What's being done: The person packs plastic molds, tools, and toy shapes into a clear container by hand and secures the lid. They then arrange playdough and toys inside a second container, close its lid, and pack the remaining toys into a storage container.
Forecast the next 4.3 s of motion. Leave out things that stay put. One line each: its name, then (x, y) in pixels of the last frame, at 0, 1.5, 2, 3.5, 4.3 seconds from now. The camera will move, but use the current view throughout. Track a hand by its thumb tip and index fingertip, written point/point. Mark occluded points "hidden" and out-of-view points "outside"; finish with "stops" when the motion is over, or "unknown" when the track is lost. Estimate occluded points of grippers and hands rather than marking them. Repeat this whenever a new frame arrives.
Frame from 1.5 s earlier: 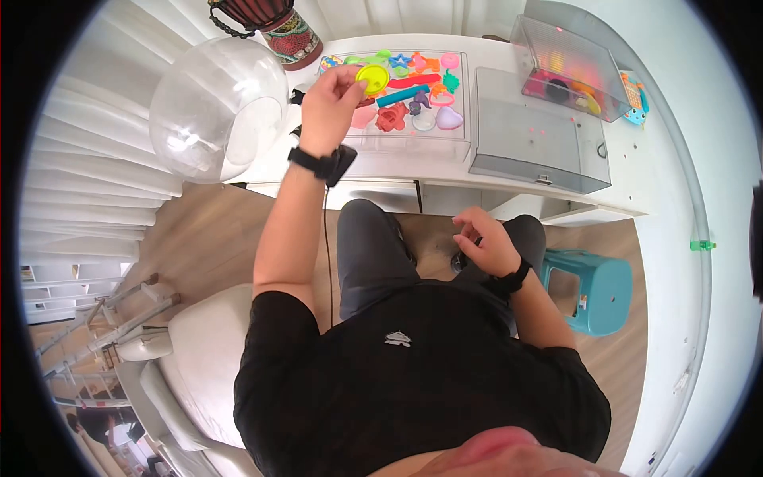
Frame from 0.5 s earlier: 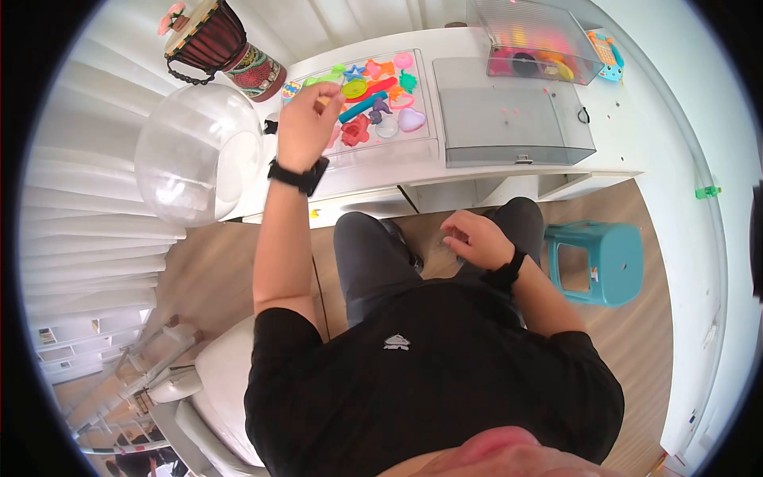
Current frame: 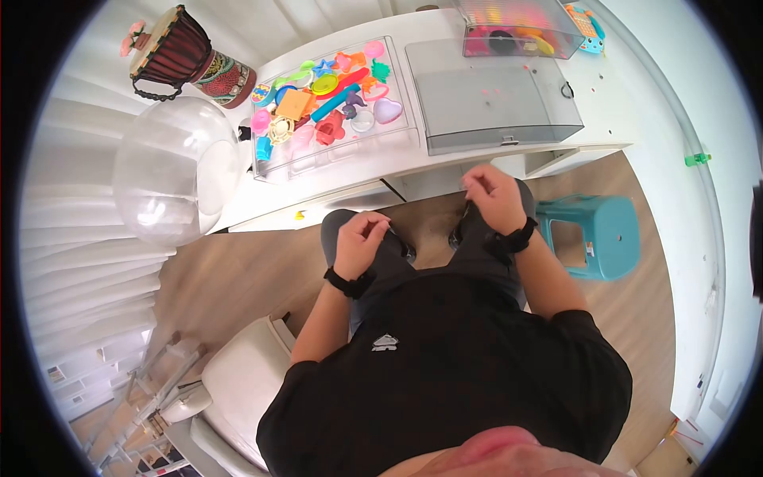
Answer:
gray transparent container with metal knob: (491, 98) (502, 112) (498, 111) (486, 95) (481, 89)
left hand: (383, 222)/(385, 221) (421, 226)/(421, 212) (434, 192)/(420, 165) (405, 218)/(411, 211) (405, 216)/(410, 211)
right hand: (467, 182)/(466, 181) (527, 158)/(519, 163) (526, 161)/(516, 168) (511, 138)/(502, 143) (509, 136)/(497, 146)

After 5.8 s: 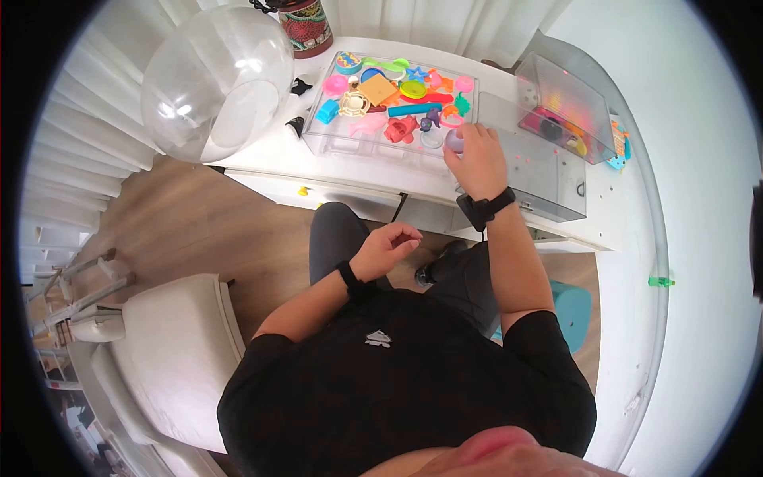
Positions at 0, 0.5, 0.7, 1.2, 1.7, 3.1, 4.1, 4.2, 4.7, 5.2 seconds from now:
lavender heart mold: (454, 141) (501, 147) (490, 161) (488, 173) (485, 185) stops
small orange mold: (449, 111) (449, 111) (449, 111) (449, 111) (449, 111) (501, 127) (515, 181) (509, 187) (514, 194) (514, 194)
left hand: (415, 242)/(417, 237) (417, 247)/(419, 243) (419, 251)/(421, 245) (413, 253)/(417, 248) (412, 250)/(416, 245) (431, 168)/(433, 152) (451, 138)/(455, 122) (450, 138)/(454, 122) (452, 120)/(458, 110) (451, 127)/(455, 117)
right hand: (452, 150)/(461, 136) (501, 154)/(506, 150) (489, 165)/(496, 163) (481, 176)/(485, 175) (496, 143)/(500, 143) (497, 126)/(504, 125) (513, 181)/(510, 179) (513, 183)/(510, 181) (528, 154)/(528, 154) (514, 198)/(512, 198)

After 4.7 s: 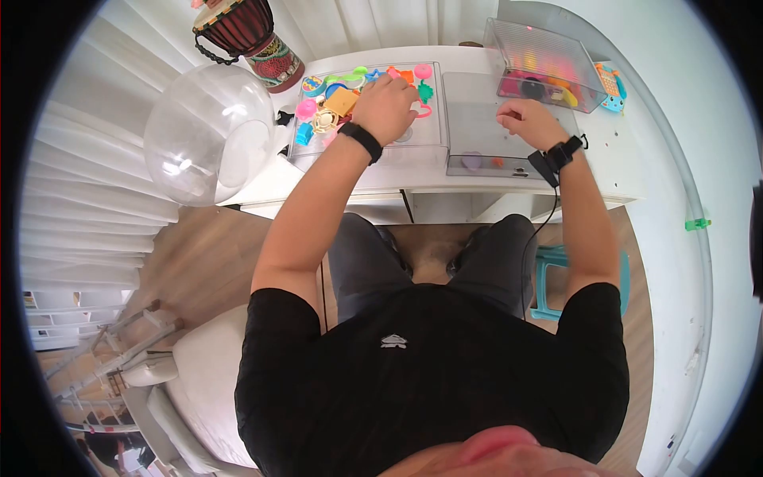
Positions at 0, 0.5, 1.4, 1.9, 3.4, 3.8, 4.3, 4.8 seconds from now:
pink heart cutter: (422, 110) (423, 109) (478, 126) (484, 120) (487, 147) stops
green plastic mold: (424, 92) (424, 92) (424, 92) (424, 92) hidden hidden (445, 80) (480, 110)
left hand: (412, 109)/(415, 97) (417, 115)/(418, 105) (474, 140)/(479, 131) (418, 119)/(416, 108) (425, 97)/(425, 86) (424, 93)/(428, 83) (439, 89)/(448, 71) (473, 124)/(482, 100)
right hand: (501, 118)/(502, 118) (491, 166)/(491, 166) (484, 134)/(481, 122) (490, 114)/(485, 109) (486, 132)/(486, 129) (478, 142)/(478, 139) (489, 116)/(486, 117) (484, 102)/(477, 104)

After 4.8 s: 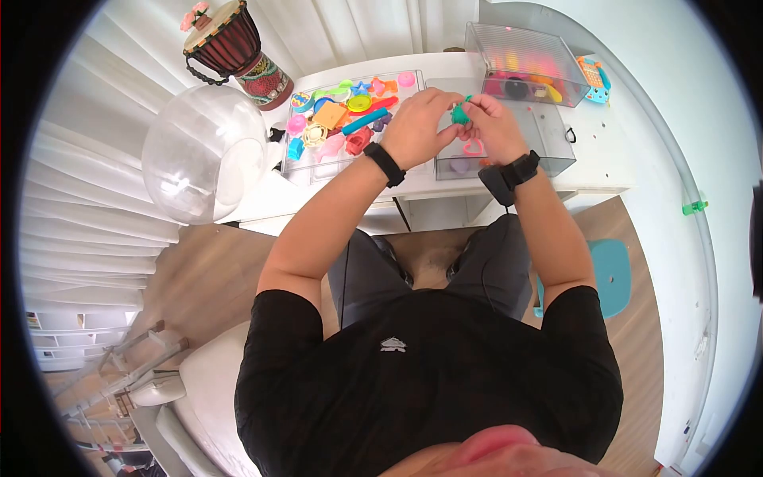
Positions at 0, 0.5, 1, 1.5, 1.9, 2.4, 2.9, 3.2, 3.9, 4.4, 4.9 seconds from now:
green plastic mold: (460, 112) (462, 127) (451, 141) (443, 145) stops
pink round mold: (405, 79) (405, 79) (405, 79) (405, 79) (405, 79) (416, 80) (428, 78) (471, 109) (456, 132) stops
left hand: (455, 127)/(461, 102) (429, 126)/(428, 120) (414, 124)/(411, 120) (418, 124)/(415, 120) (401, 94)/(396, 82) (408, 86)/(409, 73) (426, 82)/(421, 71) (467, 121)/(472, 101) (415, 119)/(409, 106) (382, 128)/(380, 109) (387, 144)/(389, 132)
right hand: (464, 104)/(458, 107) (461, 124)/(469, 123) (455, 136)/(457, 135) (450, 138)/(452, 143) (458, 103)/(459, 107) (461, 135)/(459, 138) (464, 120)/(457, 121) (480, 96)/(455, 93) (462, 137)/(453, 129) (464, 142)/(458, 133) (469, 127)/(469, 119)

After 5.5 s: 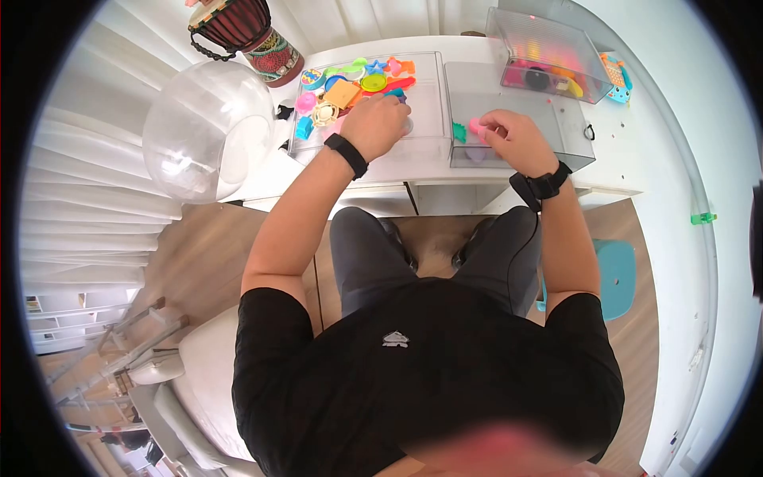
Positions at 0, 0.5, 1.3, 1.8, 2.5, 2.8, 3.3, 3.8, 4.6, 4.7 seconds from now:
gray round mold: (405, 125) (402, 125) (398, 125) (401, 122) (472, 151) (509, 111) hidden hidden hidden hidden
left hand: (401, 129)/(403, 116) (402, 132)/(407, 118) (389, 127)/(401, 115) (394, 126)/(399, 116) (463, 161)/(466, 145) (446, 178)/(447, 172) (444, 206)/(445, 202) (436, 204)/(437, 200) (374, 134)/(365, 120) (374, 132)/(365, 119)
right hand: (484, 132)/(484, 129) (475, 142)/(475, 137) (473, 159)/(473, 153) (473, 168)/(473, 161) (478, 149)/(474, 142) (513, 107)/(512, 105) (519, 136)/(511, 133) (511, 125)/(513, 124) (487, 145)/(485, 145) (486, 153)/(485, 154)

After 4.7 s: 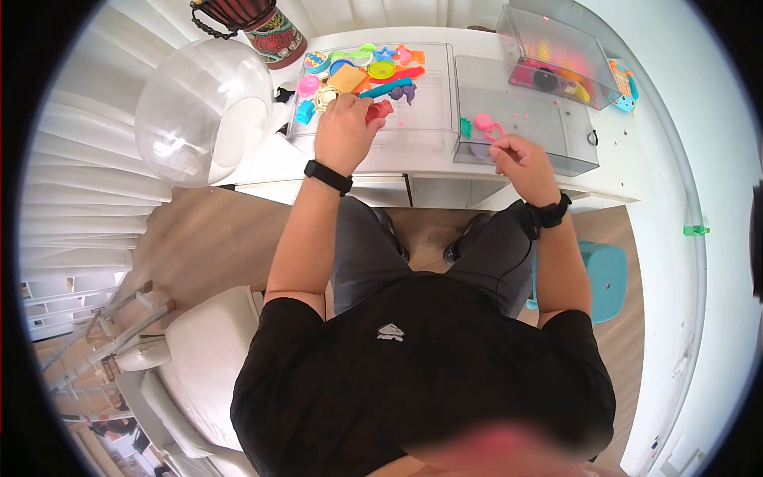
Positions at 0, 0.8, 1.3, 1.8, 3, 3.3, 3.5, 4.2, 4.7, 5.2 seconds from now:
red plastic mold: (379, 112) (386, 112) (437, 155) (479, 140) (507, 124) (507, 124) (507, 124) (507, 124) (507, 124) hidden
dark purple toy shape: (403, 92) (403, 92) (403, 92) (403, 92) (403, 92) (403, 92) (403, 92) (410, 98) (461, 139) (507, 124)
left hand: (379, 121)/(371, 106) (374, 120)/(379, 101) (416, 166)/(435, 138) (443, 185)/(451, 150) (421, 211)/(422, 203) (380, 152)/(379, 139) (376, 111)/(373, 96) (403, 103)/(402, 90) (448, 142)/(450, 126) (464, 179)/(467, 155)
right hand: (494, 151)/(493, 152) (483, 184)/(482, 184) (460, 169)/(453, 152) (490, 147)/(488, 127) (518, 115)/(516, 105) (524, 108)/(524, 99) (518, 133)/(511, 130) (504, 182)/(498, 179) (487, 167)/(486, 147) (515, 130)/(513, 117)

